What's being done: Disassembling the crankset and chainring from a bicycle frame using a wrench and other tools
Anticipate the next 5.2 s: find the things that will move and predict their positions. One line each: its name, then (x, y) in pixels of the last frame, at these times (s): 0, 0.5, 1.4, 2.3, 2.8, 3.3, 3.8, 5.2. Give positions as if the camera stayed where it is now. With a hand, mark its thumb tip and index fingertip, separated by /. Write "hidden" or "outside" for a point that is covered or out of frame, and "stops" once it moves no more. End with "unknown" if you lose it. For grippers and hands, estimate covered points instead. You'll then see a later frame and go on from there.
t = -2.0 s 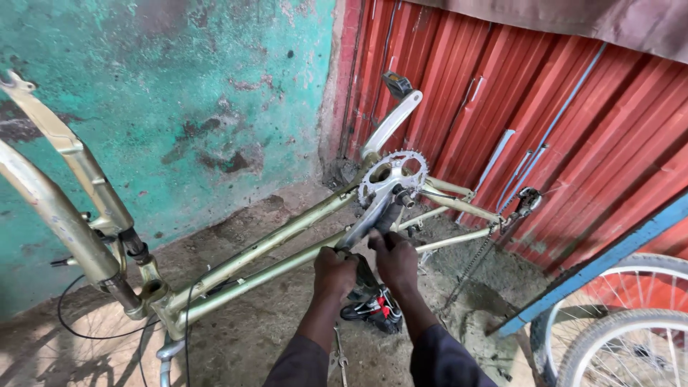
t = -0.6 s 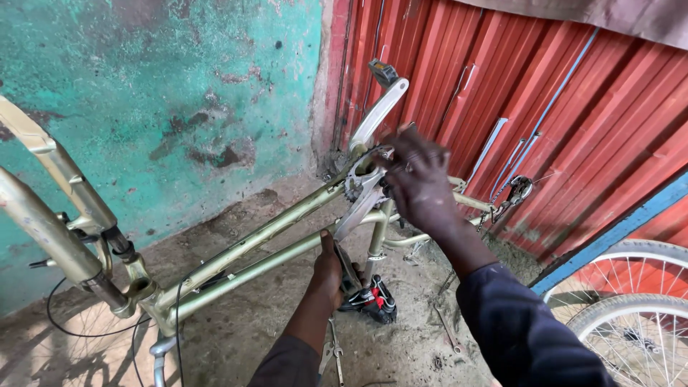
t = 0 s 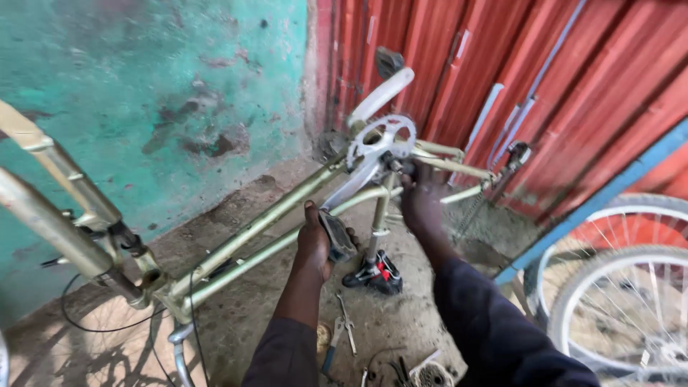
black-handled crank puller wrench: (411, 170) (368, 186) (396, 149) (396, 178) (370, 182) (380, 175) stops
left hand: (314, 205)/(337, 219) (321, 205)/(345, 232) (324, 211)/(347, 228) (314, 215)/(339, 234) (316, 214)/(338, 232) (333, 217)/(348, 233) (336, 216)/(354, 233) (326, 221)/(338, 225)
right hand: (402, 180)/(408, 166) (361, 191)/(360, 196) (399, 132)/(401, 127) (388, 177)/(401, 173) (376, 181)/(362, 201) (356, 174)/(374, 172) (359, 172)/(372, 169) (347, 165)/(360, 179)

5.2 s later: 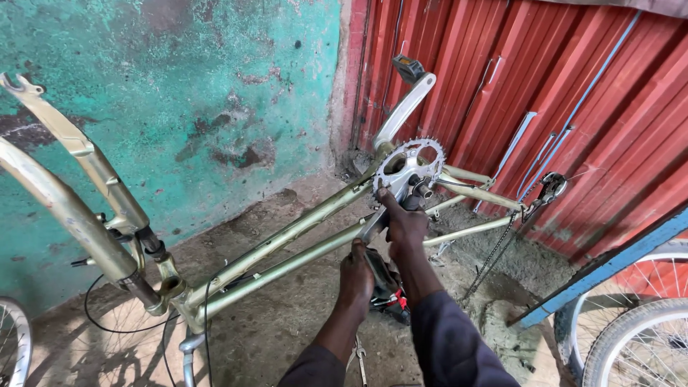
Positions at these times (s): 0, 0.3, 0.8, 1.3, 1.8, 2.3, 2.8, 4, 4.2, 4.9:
silver crank arm with chainring and pedal: (400, 183) (401, 182) (402, 182) (404, 180) (403, 181) (401, 180) (401, 179) (492, 326) (477, 320) (464, 318)
black-handled crank puller wrench: (413, 201) (410, 202) (410, 201) (410, 199) (409, 199) (409, 200) (412, 199) (512, 340) (496, 332) (481, 316)
left hand: (354, 245)/(366, 249) (353, 235)/(362, 252) (330, 199)/(318, 204) (344, 199)/(324, 218) (342, 197)/(325, 216) (342, 196)/(325, 215) (340, 198)/(323, 215) (363, 241)/(358, 245) (387, 271)/(384, 270) (429, 280)/(446, 295)
right hand: (381, 190)/(392, 205) (382, 186)/(387, 200) (383, 186)/(388, 200) (394, 185)/(391, 201) (392, 183)/(390, 200) (393, 183)/(389, 204) (390, 183)/(389, 201) (487, 338)/(499, 357) (478, 331)/(472, 326) (484, 294)/(434, 294)

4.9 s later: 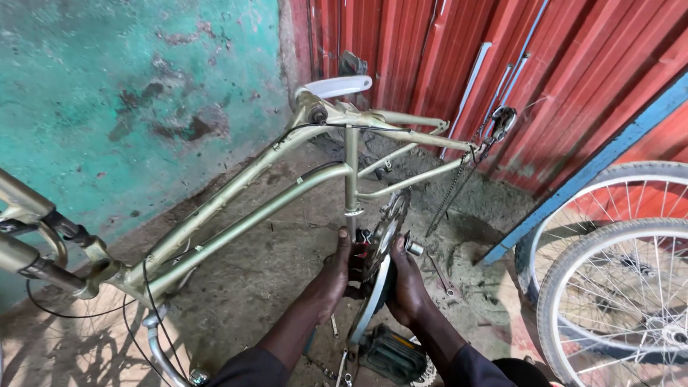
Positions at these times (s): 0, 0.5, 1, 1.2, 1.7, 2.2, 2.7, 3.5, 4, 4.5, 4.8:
silver crank arm with chainring and pedal: (384, 263) (392, 238) (377, 226) (369, 224) (383, 225) (378, 214) (371, 216) (346, 224) (311, 203) (352, 212) (366, 218)
black-handled crank puller wrench: (400, 260) (404, 253) (386, 248) (381, 247) (397, 245) (397, 237) (392, 232) (348, 250) (328, 228) (366, 232) (402, 226)
left hand: (340, 230)/(372, 243) (379, 265)/(384, 257) (365, 259)/(356, 277) (360, 252)/(351, 265) (371, 258)/(369, 249) (361, 253)/(371, 283) (359, 253)/(362, 287) (332, 245)/(323, 270) (315, 231)/(326, 240) (348, 246)/(331, 235) (356, 255)/(353, 248)
right hand: (398, 238)/(358, 244) (409, 227)/(375, 255) (371, 240)/(369, 252) (373, 246)/(373, 239) (391, 251)/(394, 235) (386, 244)/(401, 233) (385, 243)/(394, 235) (341, 291)/(336, 283) (338, 311)/(330, 288) (358, 254)/(355, 242) (399, 237)/(422, 215)

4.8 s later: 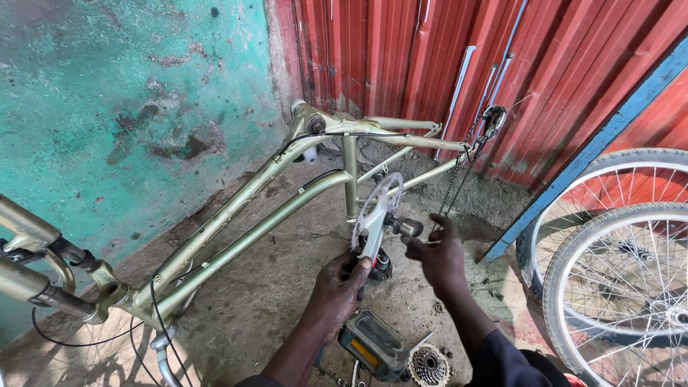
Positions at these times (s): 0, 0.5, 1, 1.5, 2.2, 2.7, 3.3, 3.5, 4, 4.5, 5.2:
silver crank arm with chainring and pedal: (374, 224) (360, 229) (368, 229) (348, 221) (350, 223) (361, 227) (367, 231) (351, 229) (376, 219) (364, 239) (363, 232)
black-handled crank puller wrench: (409, 229) (371, 243) (401, 217) (360, 234) (362, 234) (376, 250) (412, 231) (368, 233) (427, 208) (404, 232) (367, 256)
left hand: (368, 260)/(362, 253) (354, 250)/(344, 253) (357, 257)/(341, 253) (342, 249)/(321, 245) (342, 251)/(339, 259) (348, 253)/(347, 263) (352, 258)/(343, 266) (342, 255)/(338, 262) (357, 255)/(356, 261) (351, 267)/(349, 283) (349, 257)/(346, 268)
right hand: (407, 240)/(426, 217) (380, 283)/(372, 285) (460, 225)/(397, 215) (395, 250)/(350, 276) (405, 239)/(364, 272) (452, 231)/(393, 241) (473, 232)/(402, 218) (419, 244)/(373, 274) (467, 232)/(412, 208) (390, 241)/(393, 231) (352, 279)/(366, 273)

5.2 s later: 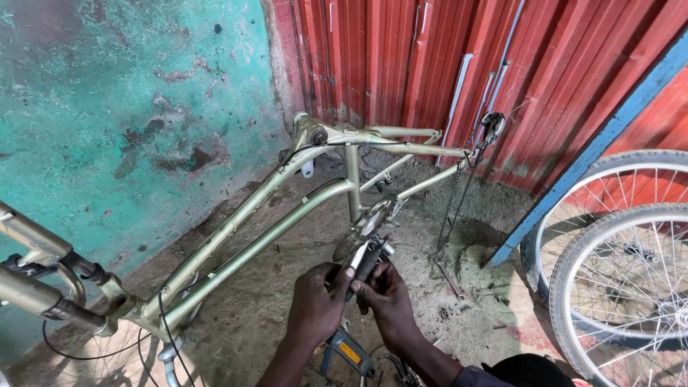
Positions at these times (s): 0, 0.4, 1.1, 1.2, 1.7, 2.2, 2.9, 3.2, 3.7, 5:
silver crank arm with chainring and pedal: (363, 239) (370, 236) (395, 251) (380, 244) (344, 223) (372, 226) (367, 230) (369, 231) (384, 242) (316, 279)
black-handled crank puller wrench: (368, 263) (376, 255) (423, 251) (436, 226) (352, 256) (375, 281) (386, 281) (386, 282) (388, 291) (348, 282)
left hand: (350, 264)/(347, 275) (357, 266)/(348, 280) (373, 292)/(355, 278) (362, 283)/(358, 286) (336, 256)/(338, 259) (362, 266)/(344, 247) (373, 278)/(363, 265) (376, 276)/(362, 253) (357, 262)/(364, 268) (284, 235)/(311, 257)
right hand: (354, 286)/(367, 280) (360, 276)/(364, 274) (428, 236)/(430, 229) (432, 230)/(435, 213) (358, 281)/(355, 274) (386, 260)/(374, 250) (391, 261)/(382, 277) (393, 261)/(376, 267) (394, 296)/(386, 306) (361, 307)/(351, 270)

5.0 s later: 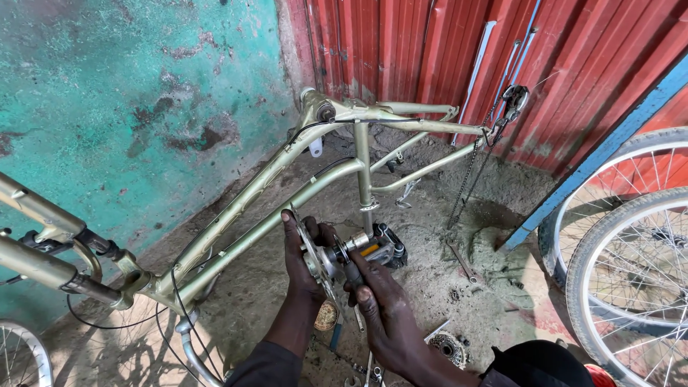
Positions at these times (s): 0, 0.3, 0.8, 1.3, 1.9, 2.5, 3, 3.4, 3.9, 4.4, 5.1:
silver crank arm with chainring and pedal: (318, 260) (321, 261) (325, 265) (336, 263) (333, 253) (333, 251) (325, 268) (366, 227) (384, 216) (407, 255) (407, 248)
black-handled crank puller wrench: (349, 264) (351, 268) (351, 265) (364, 263) (372, 269) (364, 255) (355, 262) (381, 253) (394, 238) (429, 293) (429, 288)
left hand: (286, 215)/(313, 237) (289, 215)/(317, 240) (299, 218)/(322, 240) (303, 220)/(354, 222) (290, 208)/(315, 233) (300, 216)/(358, 223) (299, 213)/(325, 239) (311, 204)/(330, 217) (365, 265)/(368, 264) (391, 313)/(392, 313) (393, 303)/(401, 316)
right hand: (361, 290)/(353, 252) (360, 289)/(353, 249) (360, 288)/(353, 254) (370, 283)/(364, 255) (371, 271)/(359, 257) (370, 274)/(367, 265) (356, 292)/(358, 261) (374, 264)/(365, 251) (381, 254)/(377, 245) (427, 272)/(430, 244) (428, 274)/(432, 247)

